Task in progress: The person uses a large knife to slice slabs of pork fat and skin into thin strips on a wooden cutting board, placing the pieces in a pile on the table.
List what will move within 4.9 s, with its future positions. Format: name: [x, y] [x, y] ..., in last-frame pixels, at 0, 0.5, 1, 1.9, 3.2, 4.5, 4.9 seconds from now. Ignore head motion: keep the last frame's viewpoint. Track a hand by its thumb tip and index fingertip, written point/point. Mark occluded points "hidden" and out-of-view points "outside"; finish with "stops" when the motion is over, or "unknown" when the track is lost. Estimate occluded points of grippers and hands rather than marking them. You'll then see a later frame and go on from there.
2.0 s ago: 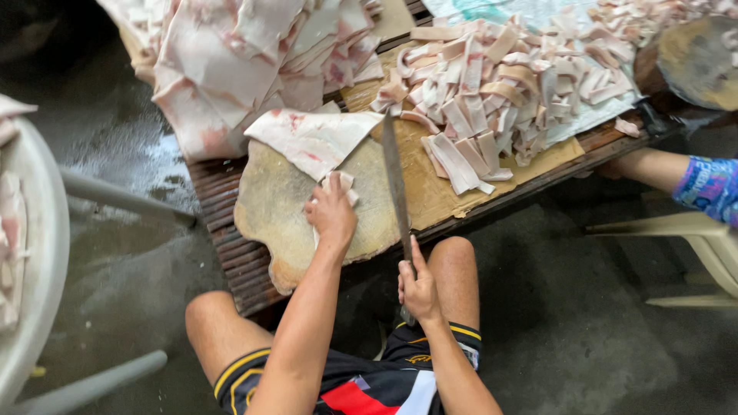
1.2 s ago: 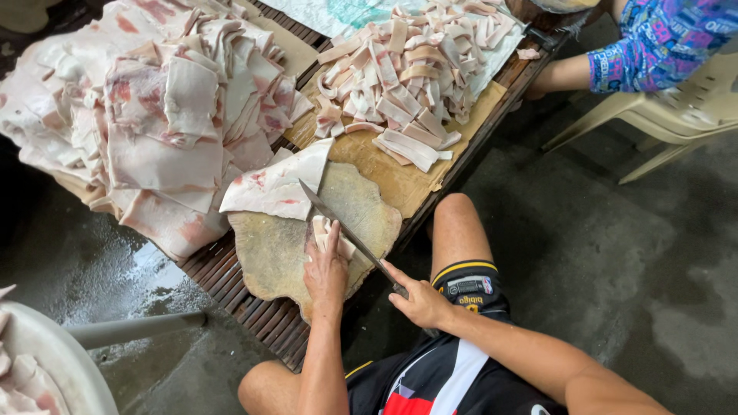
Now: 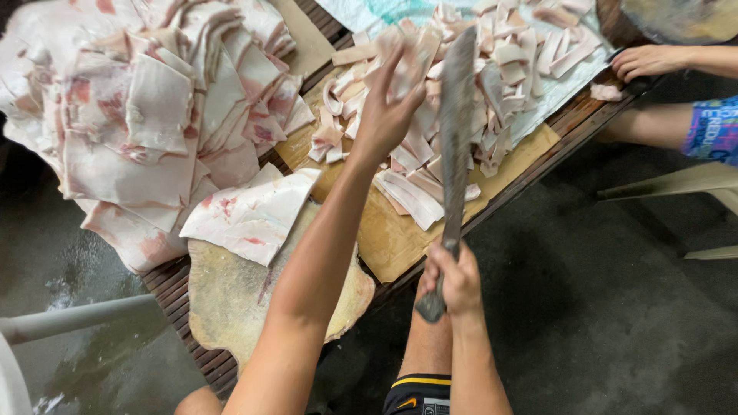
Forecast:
large knife: [454, 161] [457, 151] [361, 254] [242, 294] [266, 305] [252, 283] [275, 293]
large red-stained pork skin slab: [251, 216] [232, 210] [256, 200] [243, 319] [252, 299] outside outside
left hand: [427, 87]/[402, 47] [312, 205]/[281, 174] [268, 213]/[270, 216] [227, 310]/[204, 305] [236, 277]/[226, 258] [214, 394]/[199, 393] [195, 383]/[175, 378]
right hand: [433, 249]/[433, 251] [424, 237]/[428, 237] [368, 319]/[375, 323] [311, 382]/[301, 343] [324, 368]/[308, 336] [326, 386]/[314, 359] [344, 353]/[331, 327]

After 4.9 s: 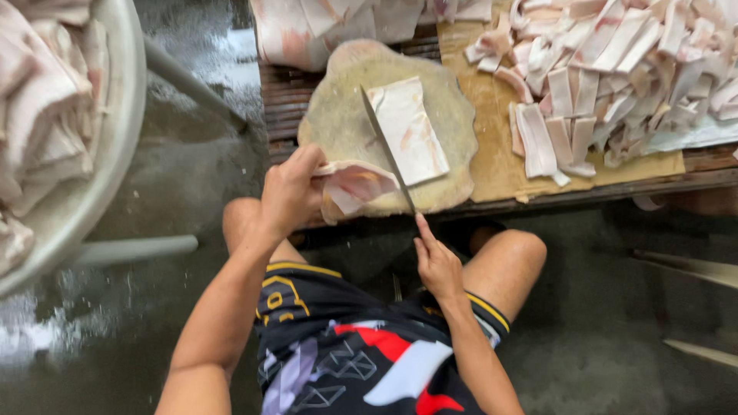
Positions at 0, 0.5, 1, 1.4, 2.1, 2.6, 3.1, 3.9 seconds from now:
large knife: [393, 165] [417, 142] [474, 121] [407, 170] [407, 139] [391, 156] [406, 145] [376, 150]
large red-stained pork skin slab: [352, 187] [360, 174] [359, 172] [363, 187] [370, 177] [379, 197] [365, 175] [359, 180]
left hand: [331, 180]/[324, 163] [327, 177]/[324, 159] [328, 176]/[324, 161] [330, 175]/[326, 158] [341, 167]/[340, 154] [376, 214]/[377, 199] [346, 163]/[349, 154] [349, 169]/[355, 156]
right hand: [419, 245]/[422, 219] [427, 240]/[433, 211] [450, 257]/[472, 223] [413, 235]/[418, 209] [410, 238]/[416, 212] [403, 233]/[410, 206] [416, 220]/[426, 192] [393, 229]/[398, 200]

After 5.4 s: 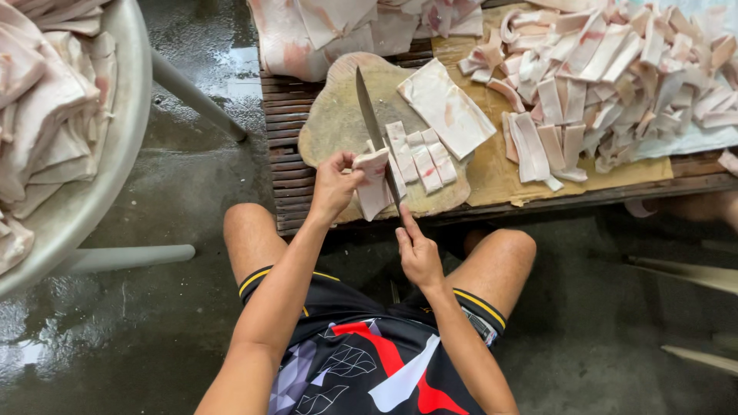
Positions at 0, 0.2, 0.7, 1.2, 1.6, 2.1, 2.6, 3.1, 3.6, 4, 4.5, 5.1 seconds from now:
large knife: [379, 148] [412, 127] [392, 161] [408, 134] [372, 145] [383, 187] [396, 167] [389, 108] [421, 161] [507, 168] [521, 172] [461, 186]
large red-stained pork skin slab: [371, 181] [372, 181] [372, 177] [374, 174] [368, 168] [359, 166] [385, 184] [372, 177] [377, 161] hidden hidden hidden
bunch of pork skin strips: hidden hidden hidden hidden [432, 151] [432, 151] [432, 151] [432, 151] [432, 151] [427, 164] [418, 161] [412, 180]
left hand: [361, 173]/[362, 163] [357, 169]/[355, 162] [358, 163]/[355, 156] [328, 160]/[331, 150] [375, 159]/[372, 169] [364, 150]/[355, 159] [392, 187]/[395, 182] [368, 172]/[367, 166] [379, 160]/[381, 149] [371, 206]/[442, 181] [395, 203]/[467, 174] [406, 190]/[410, 172]
right hand: [400, 230]/[406, 201] [419, 241]/[431, 211] [411, 241]/[415, 214] [412, 246]/[421, 222] [387, 231]/[392, 203] [414, 261]/[424, 233] [413, 237]/[415, 237] [426, 243]/[438, 212] [432, 238]/[441, 211] [478, 236]/[480, 212] [485, 234]/[489, 211] [448, 245]/[450, 225]

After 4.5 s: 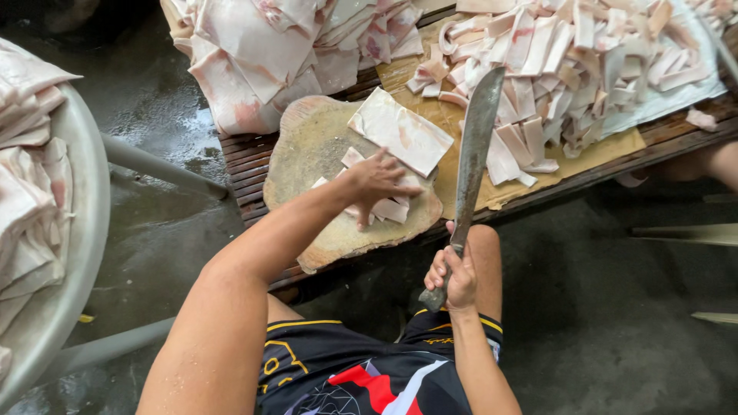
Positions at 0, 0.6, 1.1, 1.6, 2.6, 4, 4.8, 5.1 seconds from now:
large knife: [469, 179] [417, 204] [410, 204] [514, 165] [367, 182] [346, 186] [349, 200] [363, 194]
rectangular pork skin piece: [400, 131] [400, 131] [400, 131] [400, 131] [323, 213] [327, 212] [325, 211] [315, 215]
bunch of pork skin strips: [369, 190] [366, 210] [362, 190] [559, 18] hidden hidden hidden hidden
left hand: [358, 234]/[421, 190] [365, 220]/[364, 202] [367, 192]/[353, 171] [519, 13]/[502, 18] [296, 223]/[297, 207] [301, 209]/[306, 201] [293, 210]/[295, 204] [290, 208]/[292, 205]
right hand: [449, 248]/[450, 222] [417, 266]/[417, 244] [412, 261]/[410, 240] [481, 224]/[486, 201] [392, 274]/[395, 243] [378, 265]/[376, 237] [381, 271]/[377, 245] [384, 275]/[388, 243]

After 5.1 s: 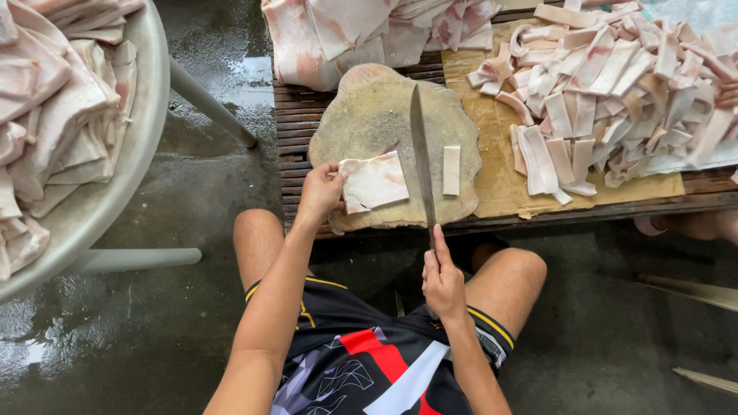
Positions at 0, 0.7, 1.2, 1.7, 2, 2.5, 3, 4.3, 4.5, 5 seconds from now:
large knife: [424, 173] [479, 141] [399, 180] [439, 143] [383, 165] [420, 139] [371, 174] [466, 172] [502, 161] [467, 188]
bunch of pork skin strips: hidden hidden hidden hidden hidden hidden [415, 168] [417, 177] [438, 170] [415, 186]
left hand: [345, 172]/[346, 170] [343, 171]/[344, 169] [352, 172]/[353, 172] [354, 172]/[353, 169] [355, 173]/[354, 171] [347, 182]/[345, 185] [354, 182]/[348, 183] [400, 170]/[377, 155] [464, 187]/[418, 148] [464, 189]/[422, 150]
right hand: [427, 255]/[437, 225] [446, 275]/[474, 253] [414, 253]/[420, 224] [441, 276]/[458, 250] [397, 248]/[401, 218] [429, 272]/[443, 234] [393, 259]/[396, 231] [454, 242]/[459, 243] [476, 226]/[478, 231] [460, 232]/[463, 232]

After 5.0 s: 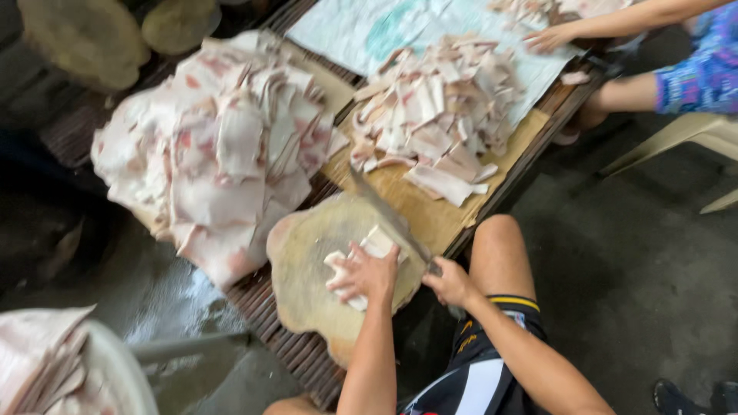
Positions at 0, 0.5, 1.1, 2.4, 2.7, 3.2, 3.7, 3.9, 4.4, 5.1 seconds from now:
large knife: [400, 234] [402, 234] [391, 253] [500, 103] [481, 111] [381, 162] [369, 215] [355, 246] [347, 244] [356, 243]
bunch of pork skin strips: [362, 265] [337, 252] [338, 262] [452, 39] hidden hidden hidden hidden hidden hidden
small pork skin slab: [239, 136] [239, 136] [239, 136] [239, 136] [239, 136] [242, 93] [353, 251] [350, 267] [347, 262] [351, 261]
left hand: [397, 239]/[347, 235] [360, 256]/[331, 239] [346, 271]/[316, 244] [461, 50]/[446, 46] [381, 99]/[379, 100] [248, 116]/[232, 115] [340, 267]/[325, 257] [340, 286]/[328, 275] [323, 286]/[321, 281] [323, 281]/[322, 279]
right hand: [422, 270]/[425, 267] [425, 285]/[431, 285] [424, 298]/[431, 297] [484, 171]/[484, 172] [471, 175]/[473, 174] [406, 222]/[409, 221] [409, 276]/[411, 271] [404, 301]/[400, 268] [396, 299]/[385, 273] [408, 300]/[394, 275]

